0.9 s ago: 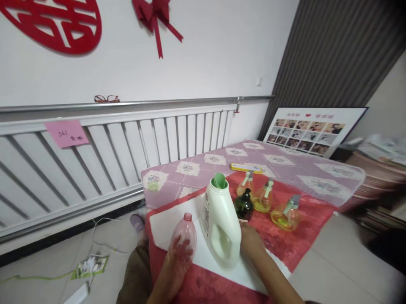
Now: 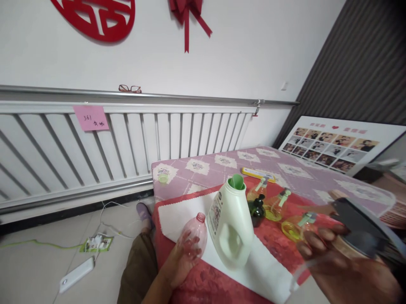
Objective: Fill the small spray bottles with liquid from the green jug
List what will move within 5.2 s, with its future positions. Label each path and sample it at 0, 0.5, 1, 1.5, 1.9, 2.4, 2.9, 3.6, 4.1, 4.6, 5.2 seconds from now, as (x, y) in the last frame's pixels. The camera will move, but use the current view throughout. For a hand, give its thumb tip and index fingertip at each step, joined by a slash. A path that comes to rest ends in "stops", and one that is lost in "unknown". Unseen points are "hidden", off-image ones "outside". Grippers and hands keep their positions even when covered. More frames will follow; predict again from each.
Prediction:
clear pink bottle: (193, 237) (196, 245) (194, 244) (195, 246) (195, 245) (195, 245) (196, 245) (197, 245) (197, 246) (197, 245) (197, 241)
grey and pink trigger spray head: (357, 230) (246, 182) (215, 202) (210, 214) (211, 213) (212, 213) (211, 214) (213, 215) (212, 218) (212, 217) (210, 214)
left hand: (184, 239)/(190, 230) (187, 246)/(192, 234) (187, 244)/(193, 232) (188, 246)/(192, 231) (188, 246)/(193, 232) (189, 247)/(191, 232) (188, 248)/(191, 233) (191, 256)/(189, 233) (188, 255)/(190, 235) (198, 261)/(188, 235) (195, 261)/(183, 235)
right hand: (331, 234)/(311, 225) (235, 191)/(236, 186) (210, 212)/(207, 205) (207, 223)/(203, 213) (208, 222)/(203, 212) (208, 223)/(205, 211) (205, 224)/(203, 213) (209, 225)/(205, 216) (206, 227)/(203, 221) (201, 226)/(204, 224) (201, 222)/(203, 219)

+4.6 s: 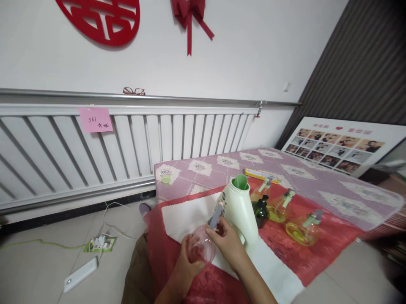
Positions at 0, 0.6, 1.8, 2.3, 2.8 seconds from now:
grey and pink trigger spray head: (216, 217) (214, 214) (201, 212) (203, 221) (204, 222)
left hand: (202, 262)/(191, 235) (199, 261)/(186, 235) (207, 265)/(190, 235) (212, 264)/(190, 236) (213, 276)/(196, 236)
right hand: (205, 226)/(208, 224) (205, 222)/(207, 220) (199, 221)/(200, 220) (199, 229)/(203, 224) (205, 261)/(210, 228)

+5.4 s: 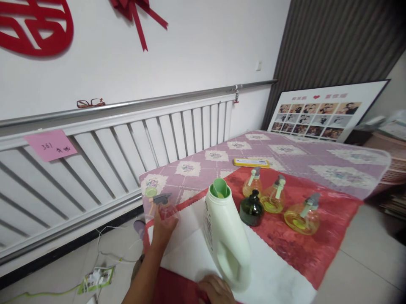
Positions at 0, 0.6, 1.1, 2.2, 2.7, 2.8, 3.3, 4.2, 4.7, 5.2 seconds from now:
dark green bottle: (251, 211) (251, 211) (251, 211) (280, 242) (250, 263) (244, 268) (203, 298) outside (204, 302) (180, 267)
black pump head with tube: (255, 195) (255, 195) (255, 195) (311, 231) (284, 246) (277, 249) (236, 271) (233, 272) (252, 269) (338, 251)
left hand: (174, 216)/(159, 203) (185, 263)/(184, 248) (185, 263)/(185, 252) (188, 264)/(188, 252) (189, 267)/(185, 248) (195, 283)/(190, 258) outside/(185, 262) outside/(189, 268) outside/(194, 276) (163, 277)/(171, 256)

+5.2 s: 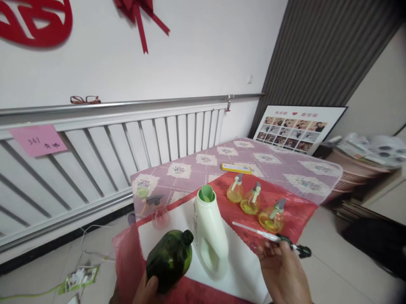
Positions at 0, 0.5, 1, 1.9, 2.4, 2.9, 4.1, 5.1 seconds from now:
dark green bottle: (169, 260) (166, 216) (175, 198) (180, 192) (179, 191) (179, 189) (182, 187) (182, 186)
black pump head with tube: (287, 244) (246, 248) (242, 251) (243, 253) (240, 253) stops
left hand: (154, 268)/(161, 251) (158, 222)/(155, 208) (169, 198)/(164, 184) (177, 191)/(169, 180) unknown
right hand: (279, 239)/(278, 243) (239, 243)/(239, 242) (235, 248)/(237, 243) (237, 250)/(236, 244) (234, 250)/(234, 243) stops

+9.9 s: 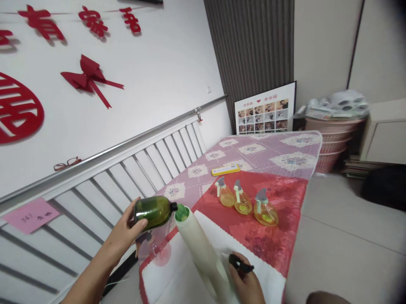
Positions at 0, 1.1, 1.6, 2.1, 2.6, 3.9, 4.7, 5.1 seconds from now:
dark green bottle: (153, 213) (153, 212) (153, 212) (154, 212) (154, 212) (154, 211) (155, 207) (155, 204)
left hand: (147, 214)/(140, 198) (147, 213)/(140, 197) (147, 213)/(139, 197) (147, 213)/(139, 196) (147, 213)/(140, 195) (147, 215)/(140, 193) (150, 207)/(143, 190) (153, 204)/(146, 184)

